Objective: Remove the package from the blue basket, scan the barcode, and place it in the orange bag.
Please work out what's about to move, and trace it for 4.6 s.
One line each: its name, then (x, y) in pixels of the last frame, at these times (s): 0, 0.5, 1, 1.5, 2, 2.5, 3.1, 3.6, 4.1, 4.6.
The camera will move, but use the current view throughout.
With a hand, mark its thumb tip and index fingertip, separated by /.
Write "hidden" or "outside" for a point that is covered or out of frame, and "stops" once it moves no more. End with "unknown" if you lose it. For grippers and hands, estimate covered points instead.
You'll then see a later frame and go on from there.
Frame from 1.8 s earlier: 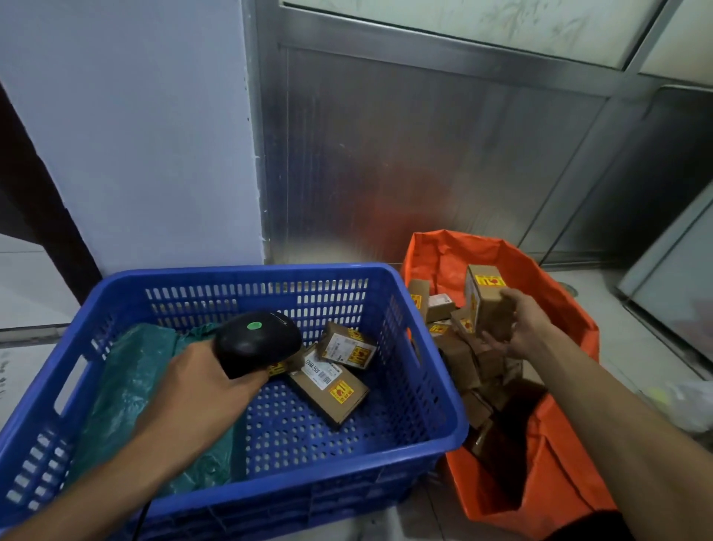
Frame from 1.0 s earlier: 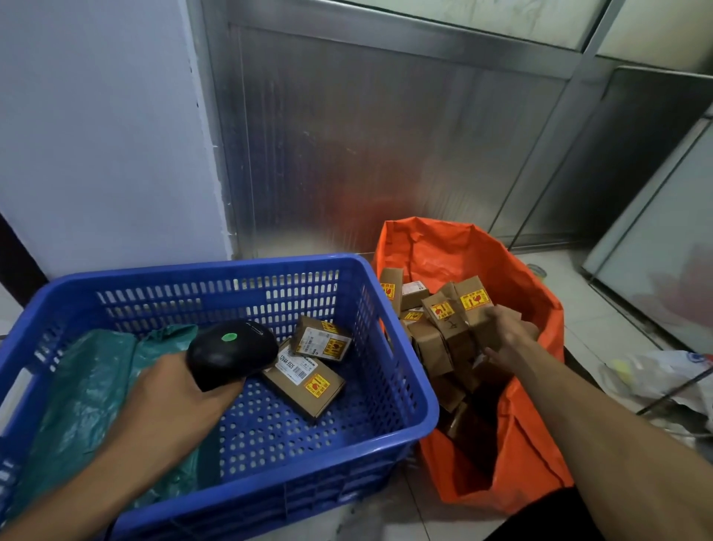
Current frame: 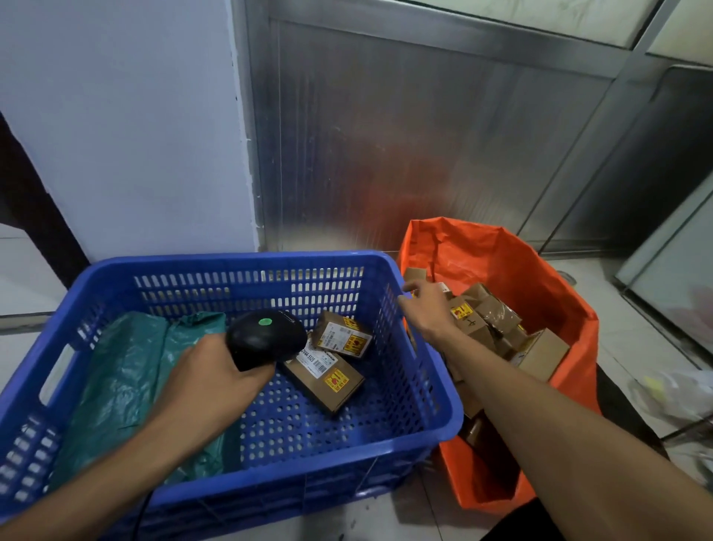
black barcode scanner: (266, 337) (262, 323) (249, 308) (252, 310) (249, 308) (254, 312) (232, 302) (225, 306) (225, 328) (236, 334)
cardboard box with large white label and yellow stickers: (343, 336) (343, 336) (335, 323) (327, 336) (333, 335) (340, 331) (299, 320) (319, 301) stops
left hand: (270, 358)/(253, 382) (269, 341)/(253, 355) (259, 325)/(245, 344) (258, 328)/(245, 345) (258, 326)/(242, 344) (258, 333)/(242, 347) (239, 331)/(231, 329) (231, 337)/(221, 345) (235, 358)/(236, 357) (244, 362)/(248, 357)
right hand: (402, 300)/(402, 291) (329, 372)/(326, 353) (327, 344)/(316, 323) (337, 346)/(317, 324) (327, 345)/(334, 330) (346, 326)/(356, 325) (314, 316)/(337, 314) (342, 315)/(378, 280) (342, 325)/(355, 279) (332, 326)/(356, 278)

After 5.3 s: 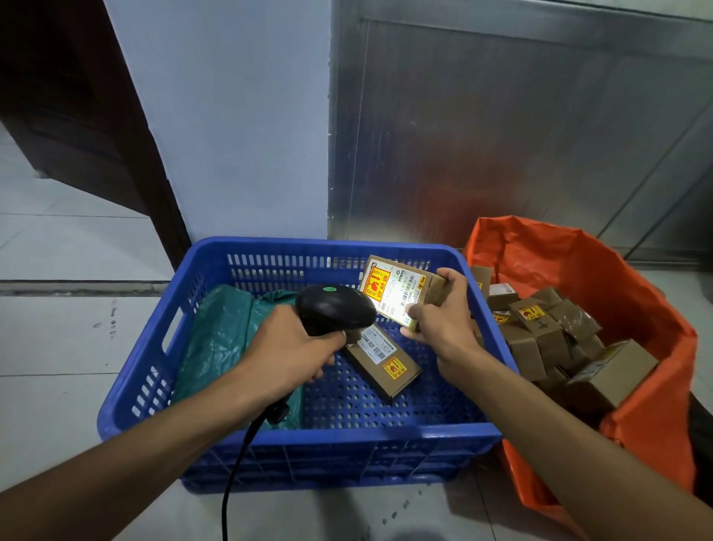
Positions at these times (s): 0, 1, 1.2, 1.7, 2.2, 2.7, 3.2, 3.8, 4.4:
black barcode scanner: (334, 308) (336, 308) (336, 307) (337, 309) (336, 307) (336, 316) (353, 334) stops
cardboard box with large white label and yellow stickers: (401, 291) (398, 291) (398, 291) (399, 292) (398, 293) (380, 327) (393, 352) (394, 354) (388, 352)
left hand: (341, 334)/(341, 333) (346, 334)/(343, 331) (345, 334)/(344, 332) (348, 334)/(345, 335) (342, 333)/(340, 337) (337, 342)/(323, 341) (359, 362)/(337, 364) (350, 363)/(336, 369) (348, 359)/(333, 367)
right hand: (409, 315)/(435, 268) (407, 314)/(433, 270) (406, 314)/(433, 270) (406, 314)/(434, 270) (404, 323)/(432, 271) (413, 331)/(396, 281) (423, 351)/(401, 308) (414, 353)/(403, 314) (407, 353)/(397, 312)

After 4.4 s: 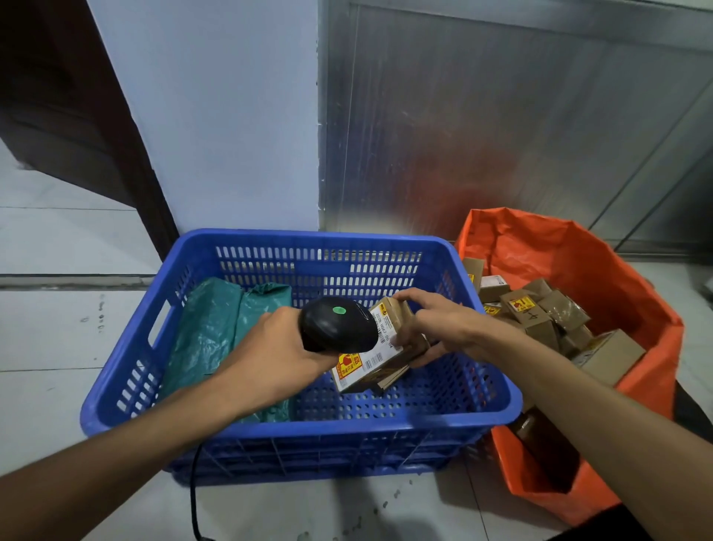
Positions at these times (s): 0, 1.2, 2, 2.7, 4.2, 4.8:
black barcode scanner: (338, 325) (337, 294) (361, 302) (358, 302) (301, 287) (291, 289)
cardboard box with large white label and yellow stickers: (377, 344) (561, 263) (617, 316) (595, 329) (585, 337) (585, 337)
flat cardboard box with barcode label: (390, 377) (390, 377) (390, 377) (390, 377) (390, 377) (361, 334)
left hand: (334, 351)/(319, 359) (340, 320)/(342, 331) (366, 328)/(365, 337) (360, 330)/(360, 337) (307, 310)/(306, 322) (309, 309)/(300, 322)
right hand: (396, 344)/(385, 303) (549, 265)/(600, 259) (592, 321)/(653, 311) (576, 319)/(633, 318) (390, 338)/(389, 335) (364, 377)/(385, 338)

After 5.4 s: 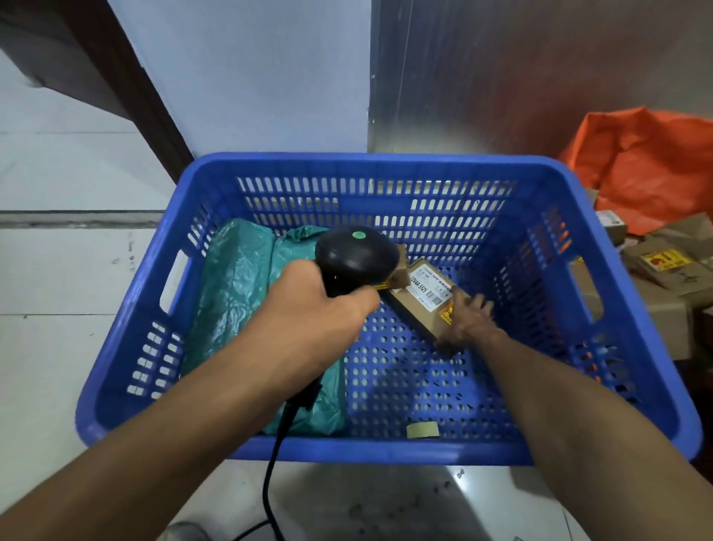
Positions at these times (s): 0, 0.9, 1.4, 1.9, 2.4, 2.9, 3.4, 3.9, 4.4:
black barcode scanner: (356, 257) (345, 265) (354, 277) (382, 274) (393, 255) (398, 260) (398, 260) (405, 250) (420, 254)
flat cardboard box with barcode label: (432, 301) (464, 267) (488, 258) (465, 257) (464, 246) (466, 253) (465, 254) (486, 239) (635, 192)
left hand: (373, 294)/(357, 313) (358, 315)/(349, 324) (367, 329)/(362, 340) (389, 328)/(395, 332) (394, 303)/(400, 311) (399, 307)/(402, 320) (403, 311)/(409, 322) (413, 298)/(412, 311) (428, 297)/(424, 309)
right hand: (436, 348)/(455, 285) (499, 326)/(491, 243) (530, 341)/(518, 217) (493, 335)/(500, 220) (479, 326)/(500, 215) (483, 331)/(497, 222) (484, 333)/(494, 226) (504, 318)/(528, 209) (617, 255)/(708, 188)

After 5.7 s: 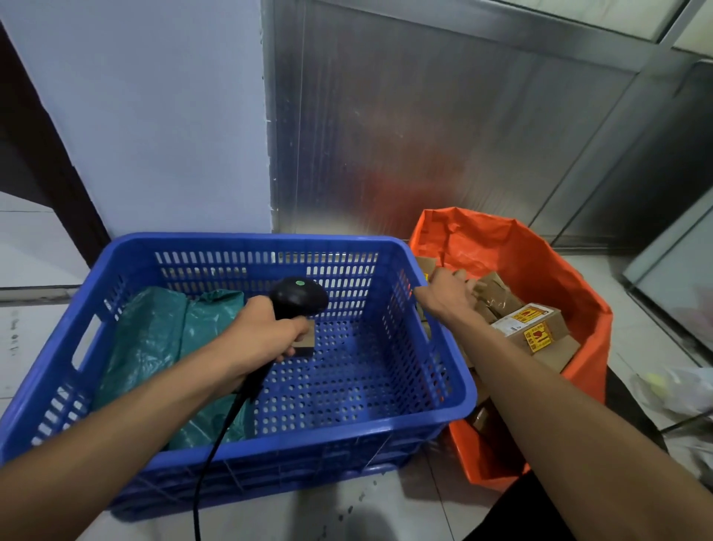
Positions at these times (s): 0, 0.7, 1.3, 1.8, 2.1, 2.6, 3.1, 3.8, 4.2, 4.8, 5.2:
black barcode scanner: (297, 298) (276, 293) (278, 297) (274, 292) (275, 291) (270, 283) (284, 290) (223, 275) (229, 305) (256, 323) (248, 322)
small cardboard box with yellow stickers: (302, 336) (302, 336) hidden hidden hidden (300, 341) (308, 324) (325, 286) (348, 292) (338, 279) (325, 280)
left hand: (301, 327)/(299, 336) (284, 312)/(283, 325) (293, 310)/(288, 327) (288, 306)/(283, 324) (292, 303)/(288, 317) (282, 306)/(281, 314) (300, 312)/(292, 320) (242, 318)/(242, 315) (250, 347)/(251, 333) (270, 363)/(278, 350) (255, 362)/(264, 356)
right hand: (423, 293)/(431, 289) (335, 326)/(339, 325) (298, 346)/(296, 331) (298, 344)/(295, 321) unknown

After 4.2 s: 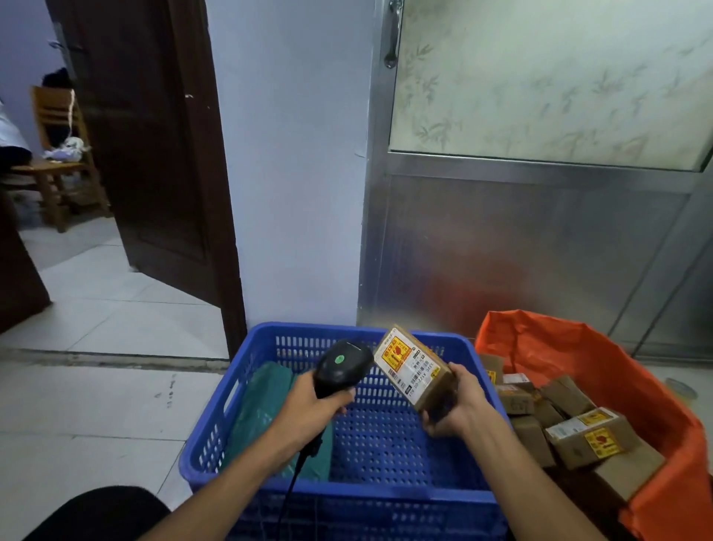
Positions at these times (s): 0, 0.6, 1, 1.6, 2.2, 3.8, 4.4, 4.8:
black barcode scanner: (342, 366) (355, 379) (349, 380) (342, 375) (346, 380) (339, 362) (344, 364) (349, 363)
small cardboard box with yellow stickers: (413, 368) (406, 358) (397, 359) (397, 360) (394, 362) (509, 358) (521, 385) (520, 383)
left hand: (351, 394)/(353, 384) (362, 406)/(367, 399) (352, 407)/(357, 403) (350, 398)/(351, 393) (352, 406)/(353, 403) (348, 387)/(349, 389) (350, 388)/(354, 383) (353, 388)/(357, 385)
right hand: (440, 363)/(422, 377) (431, 356)/(416, 367) (423, 356)/(410, 368) (422, 357)/(411, 369) (422, 357)/(410, 369) (517, 354)/(513, 364) (516, 402)/(531, 410) (511, 399)/(528, 409)

